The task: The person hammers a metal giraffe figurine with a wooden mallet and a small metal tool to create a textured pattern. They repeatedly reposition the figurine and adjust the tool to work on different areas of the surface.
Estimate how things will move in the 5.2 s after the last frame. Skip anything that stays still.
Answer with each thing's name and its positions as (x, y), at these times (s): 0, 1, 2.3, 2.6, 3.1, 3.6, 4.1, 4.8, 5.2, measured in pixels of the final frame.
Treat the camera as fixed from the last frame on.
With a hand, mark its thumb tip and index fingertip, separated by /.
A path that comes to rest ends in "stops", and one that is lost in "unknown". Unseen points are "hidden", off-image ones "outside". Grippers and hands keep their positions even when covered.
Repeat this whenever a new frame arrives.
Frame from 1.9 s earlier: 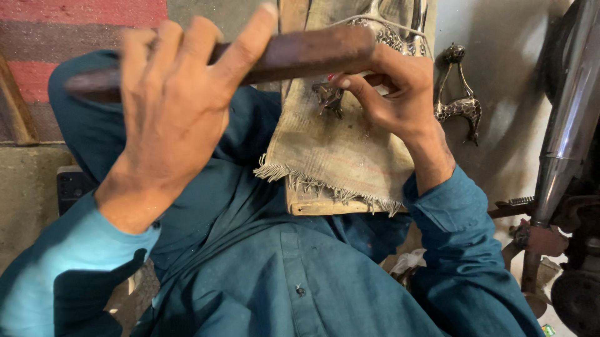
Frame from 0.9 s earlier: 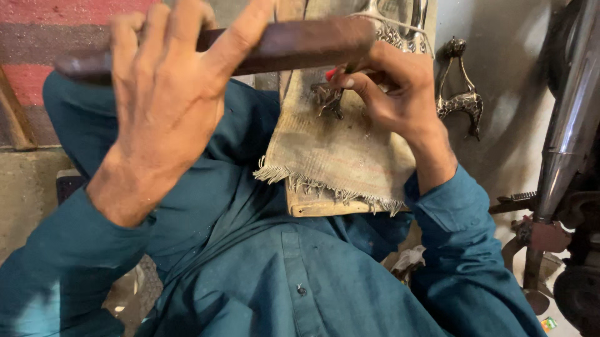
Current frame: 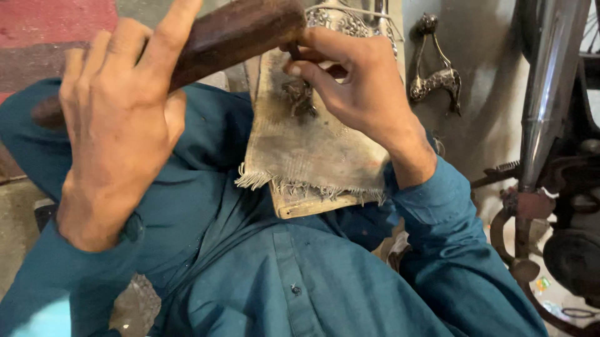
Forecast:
dark wooden mallet: (183, 56) (194, 65) (179, 51) (178, 25) (176, 34) (182, 19) (183, 49) (195, 21) (215, 10)
small metal punch: (296, 58) (311, 60) (310, 63) (312, 58) (308, 59) (309, 51) (297, 43) (327, 38) (326, 39)
left hand: (165, 95)/(181, 14) (191, 111)/(164, 38) (156, 58)/outside (165, 64)/outside (149, 57)/outside (179, 62)/outside (172, 86)/(172, 2) (175, 70)/outside (185, 57)/outside
right hand: (299, 65)/(290, 36) (305, 62)/(305, 44) (304, 68)/(301, 41) (306, 63)/(302, 43) (307, 64)/(304, 43) (307, 57)/(304, 29) (298, 60)/(297, 31) (318, 50)/(322, 26) (317, 52)/(320, 29)

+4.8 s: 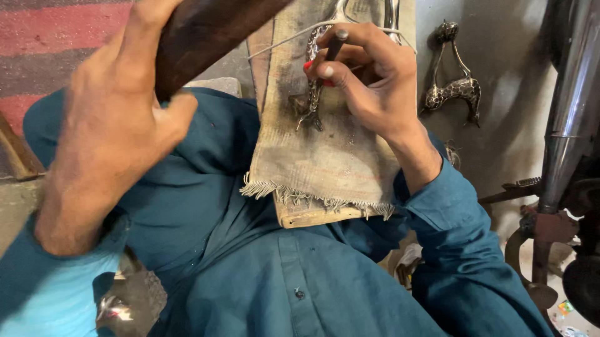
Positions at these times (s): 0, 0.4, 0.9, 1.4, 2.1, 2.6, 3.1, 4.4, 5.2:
dark wooden mallet: (197, 42) (216, 32) (205, 19) (198, 29) (204, 8) (194, 12) (163, 3) outside outside
small metal punch: (331, 54) (330, 55) (328, 57) (328, 61) (331, 54) (334, 46) (319, 48) (342, 44) (342, 46)
left hand: (179, 87)/outside (188, 75)/outside (168, 53)/outside (168, 54)/outside (181, 44)/outside (185, 57)/outside (184, 48)/outside (200, 45)/outside (182, 41)/outside
right hand: (322, 65)/(326, 43) (321, 67)/(324, 45) (321, 66)/(323, 43) (324, 69)/(321, 40) (326, 65)/(321, 40) (328, 60)/(332, 28) (319, 59)/(313, 32) (334, 57)/(341, 29) (336, 58)/(340, 26)

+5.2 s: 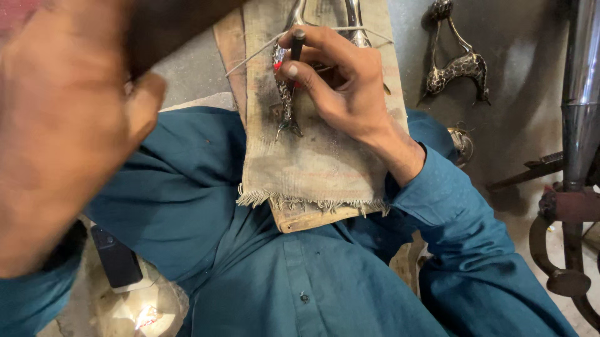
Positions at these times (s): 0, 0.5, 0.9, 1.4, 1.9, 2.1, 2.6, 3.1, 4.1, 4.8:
dark wooden mallet: (164, 28) (174, 30) (182, 31) (167, 25) (172, 29) (178, 34) (173, 18) (144, 68) (235, 247) (245, 239)
small metal punch: (295, 54) (295, 55) (294, 55) (294, 56) (294, 49) (293, 49) (287, 49) (364, 16) (408, 54) (438, 73)
left hand: (139, 79)/(133, 2) (132, 63)/outside (131, 72)/outside (113, 64)/(137, 2) (135, 72)/outside (146, 85)/outside (108, 59)/outside (134, 113)/(129, 33) (274, 80)/(274, 29) (250, 235)/(233, 212)
right hand: (292, 67)/(288, 36) (289, 66)/(284, 35) (290, 66)/(284, 37) (292, 67)/(284, 35) (292, 63)/(289, 35) (291, 63)/(288, 35) (288, 62)/(285, 36) (376, 4)/(364, 3) (390, 41)/(390, 32) (432, 78)/(438, 60)

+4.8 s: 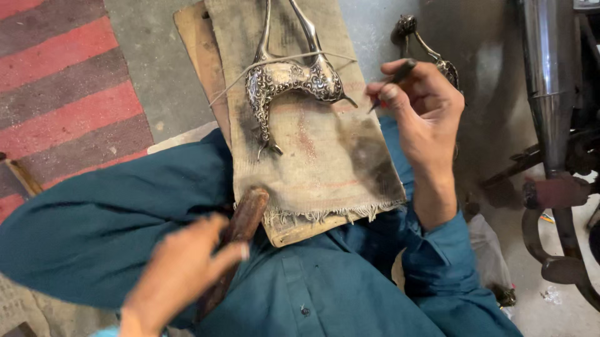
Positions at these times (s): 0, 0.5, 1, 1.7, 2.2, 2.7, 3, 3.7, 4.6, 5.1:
dark wooden mallet: (232, 253) (183, 201) (198, 94) (199, 43) (216, 42) (198, 53) (197, 55) (201, 55) hidden hidden
small metal punch: (392, 82) (353, 71) (349, 79) (346, 80) (347, 78) hidden hidden hidden (358, 70) (353, 73)
left hand: (242, 250)/(224, 230) (215, 226)/(204, 180) (218, 132)/(210, 49) (214, 55)/(249, 23) (200, 53)/(239, 24) (217, 60)/(244, 36) (217, 55)/(245, 34) (209, 50)/(243, 36) unknown
right hand: (387, 88)/(390, 71) (344, 74)/(350, 59) (339, 80)/(354, 67) (337, 80)/(353, 62) (336, 80)/(352, 65) (338, 81)/(353, 66) (337, 81)/(352, 66) (337, 83)/(349, 65) (348, 74)/(362, 59) (343, 75)/(357, 66)

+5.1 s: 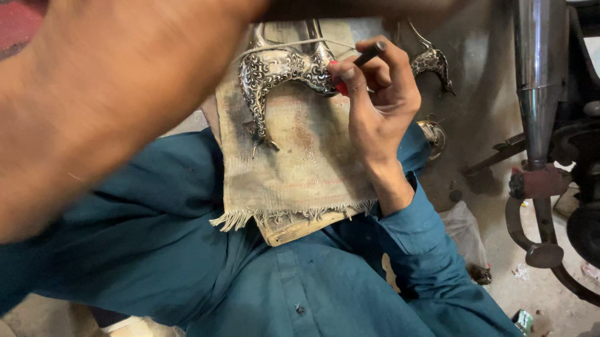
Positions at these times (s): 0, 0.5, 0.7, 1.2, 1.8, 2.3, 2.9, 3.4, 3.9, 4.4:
dark wooden mallet: hidden hidden (210, 179) (227, 277) stops
small metal punch: (358, 63) (420, 44) (409, 44) (384, 18) (365, 62) (384, 118) (410, 225) (360, 148) (370, 158) hidden
metal giraffe figurine: (286, 67) (286, 67) (286, 67) (286, 67) (286, 67) (283, 65) (255, 71) (269, 76) (302, 94) (302, 94)
thin white cord: (291, 44) (291, 44) (291, 44) (291, 44) (281, 94) (346, 95) (307, 203) (280, 149) (286, 164) (305, 137)
right hand: (347, 66)/(363, 56) (407, 46)/(417, 32) (381, 52)/(391, 47) (372, 19)/(370, 37) (348, 53)/(352, 68) (364, 92)/(376, 108) (378, 230)/(394, 220) (330, 162)/(346, 135) (341, 165)/(355, 146) (328, 67)/(326, 60)

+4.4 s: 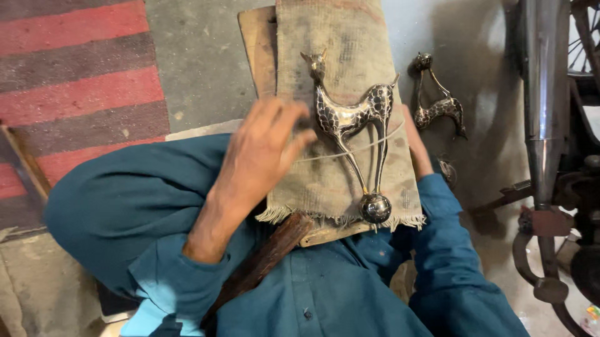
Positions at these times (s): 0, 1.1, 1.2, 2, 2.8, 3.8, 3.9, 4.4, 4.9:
dark wooden mallet: (255, 267) (255, 267) (255, 267) (255, 267) (255, 267) (215, 184) (218, 170) (275, 115) (298, 91)
small metal punch: hidden (452, 180) (423, 204) hidden (414, 127) (379, 100) (379, 102) (371, 104) hidden
metal giraffe figurine: (352, 114) (326, 92) (332, 96) (328, 101) stops
thin white cord: (342, 154) (387, 189) (381, 200) (362, 137) (359, 136) (331, 141) stops
left hand: (305, 142)/(303, 118) (352, 151)/(345, 123) (367, 161)/(359, 135) (334, 166)/(327, 135) (356, 166)/(346, 145) (240, 209)/(224, 175) (245, 198)/(227, 161) (255, 143)/(265, 78) (270, 92)/(322, 58)
right hand: (372, 97)/(370, 91) (422, 184)/(426, 174) (397, 210)/(400, 195) (404, 128)/(405, 122) (392, 125)/(395, 111) (373, 104)/(381, 85) (373, 105)/(381, 88) (365, 106)/(375, 91) (364, 107)/(374, 94)

